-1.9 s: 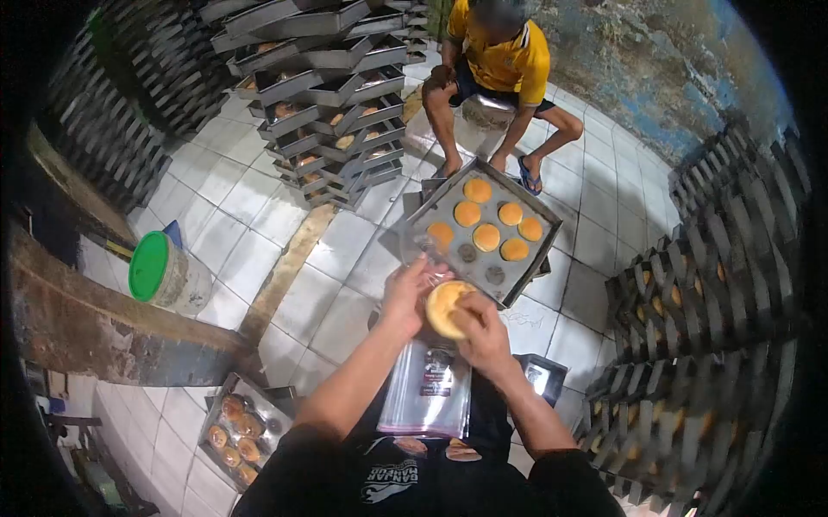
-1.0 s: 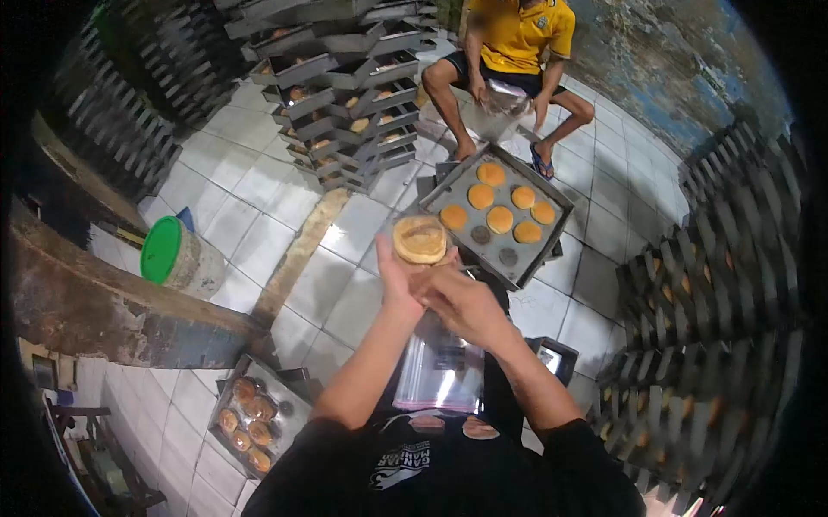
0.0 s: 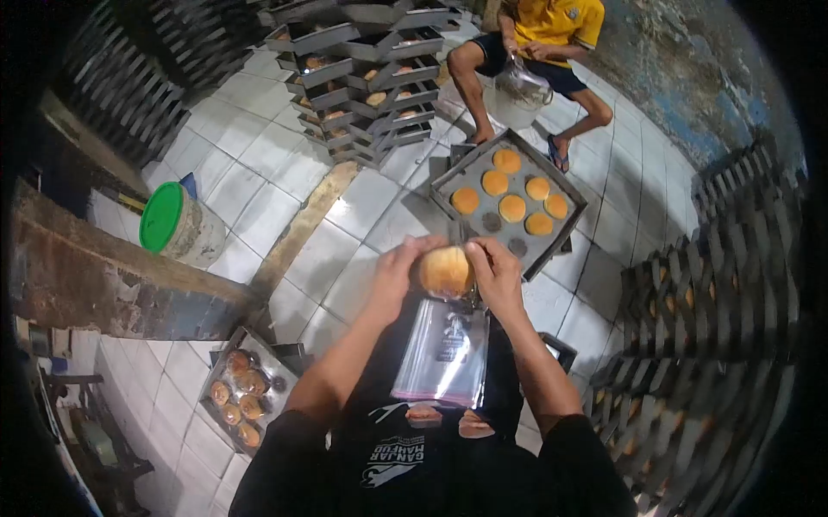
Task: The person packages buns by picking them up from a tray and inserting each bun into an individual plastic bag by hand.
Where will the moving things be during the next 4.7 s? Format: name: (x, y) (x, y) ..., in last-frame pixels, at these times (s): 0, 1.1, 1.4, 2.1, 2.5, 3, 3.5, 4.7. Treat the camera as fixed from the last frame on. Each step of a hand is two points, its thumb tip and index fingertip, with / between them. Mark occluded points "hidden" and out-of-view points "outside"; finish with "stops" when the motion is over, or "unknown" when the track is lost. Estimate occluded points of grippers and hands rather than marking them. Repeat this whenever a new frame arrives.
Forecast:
round golden bun: (445, 271) (520, 253) stops
round golden bun: (538, 224) (538, 224) (538, 224) (532, 225) (516, 237) (429, 266) (430, 229) (444, 278)
clear printed plastic bag: (445, 268) (520, 253) stops
clear printed plastic bag: hidden (455, 345) (460, 336) (413, 232) (419, 212) (429, 235) (430, 229) (444, 271)
left hand: (416, 242)/(430, 237) (429, 340)/(445, 323) (452, 356)/(462, 341) (436, 235)/(435, 239) (422, 208)/(432, 215) (414, 238)/(438, 239) (403, 227)/(438, 217) (416, 236)/(425, 240)
right hand: (473, 247)/(472, 251) (521, 320)/(532, 304) (512, 353)/(509, 340) (533, 214)/(538, 221) (530, 239)/(533, 214) (442, 306)/(439, 276) (447, 278)/(436, 254) (475, 245)/(477, 249)

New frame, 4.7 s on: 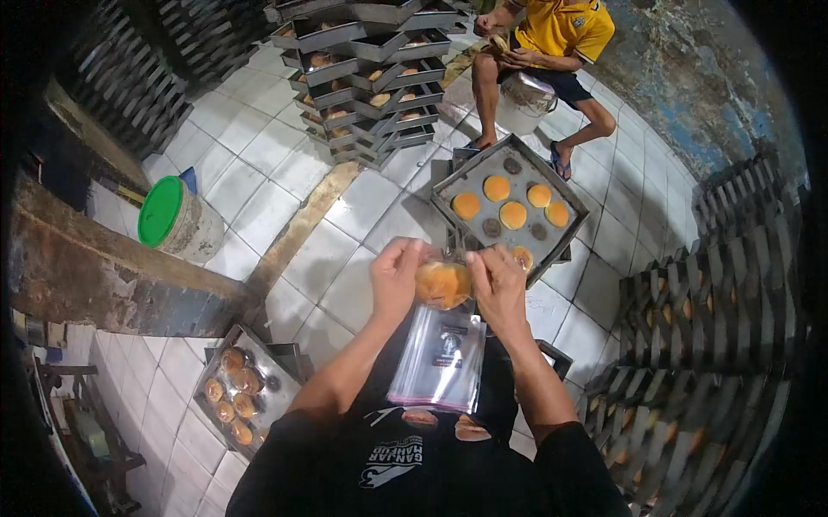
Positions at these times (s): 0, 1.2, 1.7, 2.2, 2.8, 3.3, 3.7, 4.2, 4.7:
round golden bun: (442, 283) (543, 223) stops
round golden bun: (466, 204) (466, 204) (466, 204) (466, 204) (464, 200) (471, 265) (415, 259) (422, 228) (420, 282)
clear printed plastic bag: (442, 277) (543, 223) stops
clear printed plastic bag: hidden (426, 362) (443, 360) (382, 267) (371, 259) (442, 210) (409, 234) (421, 229) (419, 281)
left hand: (416, 243)/(425, 247) (428, 359)/(449, 351) (436, 366)/(442, 334) (419, 254)/(427, 255) (404, 239)/(409, 243) (445, 216)/(454, 220) (400, 250)/(428, 245) (390, 224)/(429, 217) (398, 258)/(420, 252)
right hand: (476, 254)/(478, 258) (484, 355)/(488, 333) (502, 316)/(498, 307) (524, 279)/(526, 272) (464, 195)/(473, 189) (479, 286)/(488, 264) (427, 301)/(418, 270) (428, 301)/(426, 291) (447, 294)/(452, 279)

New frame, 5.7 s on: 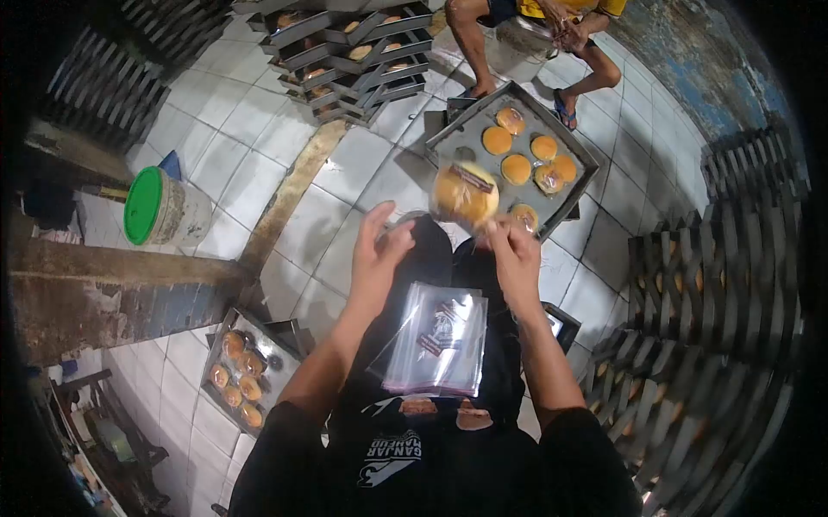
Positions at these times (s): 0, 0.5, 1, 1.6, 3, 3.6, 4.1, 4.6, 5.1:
round golden bun: (464, 193) (461, 157) stops
round golden bun: (516, 169) (516, 169) (516, 169) (511, 174) (421, 198) (387, 218) (395, 214) (430, 246) (421, 252)
clear printed plastic bag: (464, 195) (461, 157) stops
clear printed plastic bag: hidden (439, 334) (364, 244) (388, 207) (421, 198) (394, 222) (401, 220) (432, 241) (422, 252)
left hand: (410, 240)/(408, 216) (452, 363)/(464, 336) (409, 217)/(417, 230) (405, 204)/(415, 208) (373, 194)/(423, 186) (338, 217)/(381, 204) (351, 211)/(382, 197) (389, 232)/(412, 237) (380, 273)/(390, 286)
right hand: (488, 226)/(484, 226) (492, 374)/(497, 348) (524, 177)/(527, 182) (517, 170)/(521, 163) (409, 374)/(416, 369) (424, 318)/(431, 301) (420, 337)/(445, 338) (458, 245)/(456, 241) (459, 273)/(463, 295)

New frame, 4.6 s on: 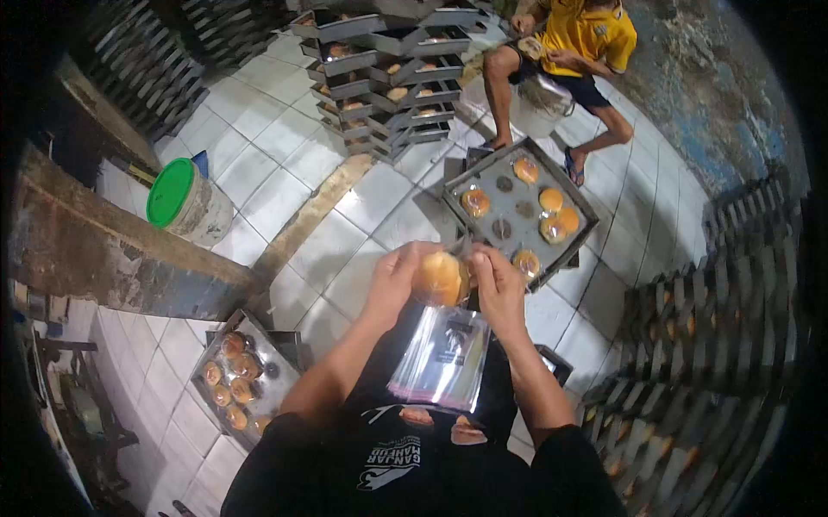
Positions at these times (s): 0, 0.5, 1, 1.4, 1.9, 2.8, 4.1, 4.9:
round golden bun: (440, 277) (430, 284) (501, 228) stops
round golden bun: (567, 218) (567, 218) (567, 218) (567, 218) (567, 218) (565, 222) (424, 258) (405, 241)
clear printed plastic bag: (441, 274) (430, 284) (501, 228) stops
clear printed plastic bag: hidden hidden (460, 346) (466, 337) (462, 332) (389, 256) (425, 248) (406, 247)
left hand: (416, 243)/(434, 251) (399, 284)/(406, 297) (455, 323)/(458, 286) (429, 353)/(443, 340) (411, 358)/(426, 345) (389, 277)/(376, 282) (415, 276)/(434, 266) (362, 227)/(406, 219)
right hand: (472, 261)/(469, 259) (468, 292)/(469, 311) (521, 256)/(545, 238) (497, 356)/(497, 321) (492, 357)/(492, 317) (566, 209)/(576, 210) (432, 310)/(427, 278) (415, 318)/(435, 322)

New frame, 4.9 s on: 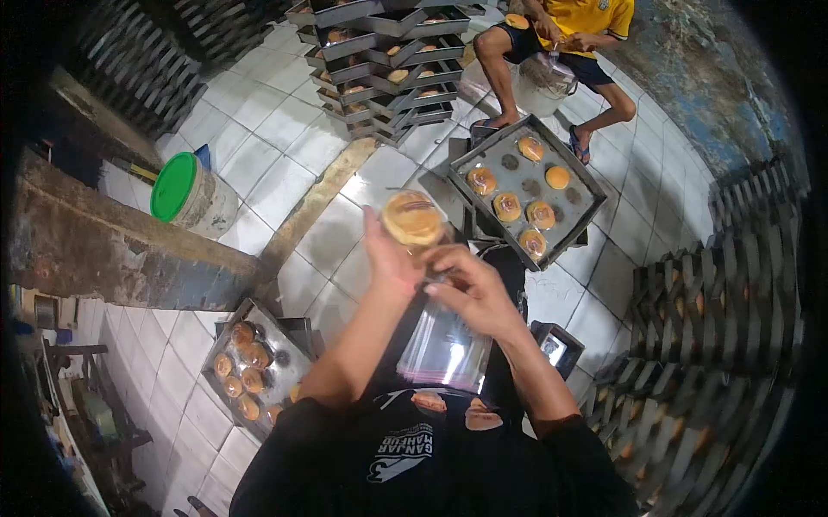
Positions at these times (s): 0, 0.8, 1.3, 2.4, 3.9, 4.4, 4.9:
round golden bun: (413, 217) (426, 264) (441, 255) (579, 195) stops
round golden bun: (556, 177) (556, 177) (556, 177) (556, 177) (525, 220) (427, 255) (430, 218)
clear printed plastic bag: (414, 222) (425, 264) (443, 233) (579, 195) stops
clear printed plastic bag: hidden hidden hidden (479, 311) (442, 196) (423, 227) (431, 212)
left hand: (369, 204)/(413, 195) (396, 232)/(432, 231) (399, 199)/(410, 211) (454, 343)/(458, 323) (441, 197)/(446, 201) (415, 227)/(440, 224) (392, 204)/(430, 197)
right hand: (426, 292)/(446, 296) (448, 286)/(450, 266) (488, 190)/(485, 217) (502, 347)/(506, 325) (521, 239)/(534, 209) (432, 297)/(429, 268) (435, 268)/(432, 246)

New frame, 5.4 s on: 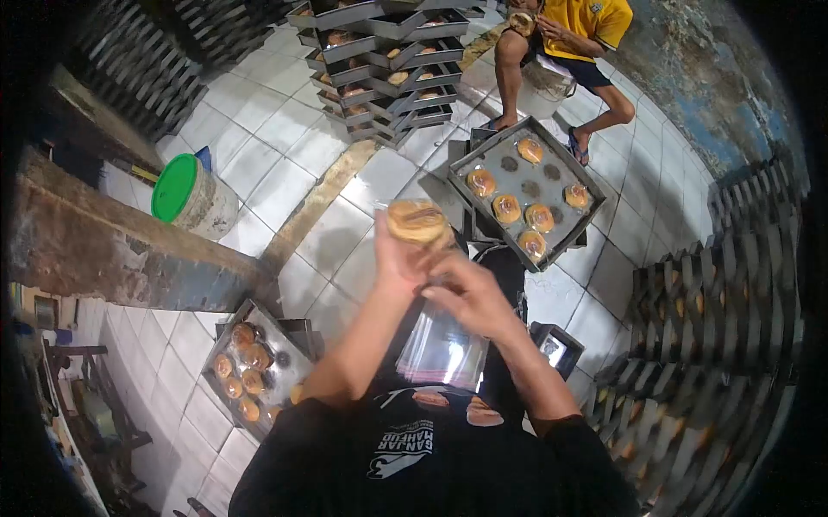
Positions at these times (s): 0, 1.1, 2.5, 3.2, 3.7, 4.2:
round golden bun: (417, 221) (452, 248) (552, 171) stops
clear printed plastic bag: (418, 226) (454, 240) (552, 171) stops
bun in a clear wrapper: (252, 381) (252, 381) (252, 381) (236, 376) (263, 327) (569, 83)
left hand: (375, 207)/(423, 200) (431, 201)/(436, 211) (416, 311)/(404, 273) (272, 368)/(247, 370) (276, 332)/(253, 331) (461, 179)/(444, 131)
right hand: (429, 288)/(444, 286) (481, 224)/(482, 224) (510, 297)/(522, 275) (471, 286)/(485, 266) (470, 286)/(485, 267) (500, 298)/(516, 278)

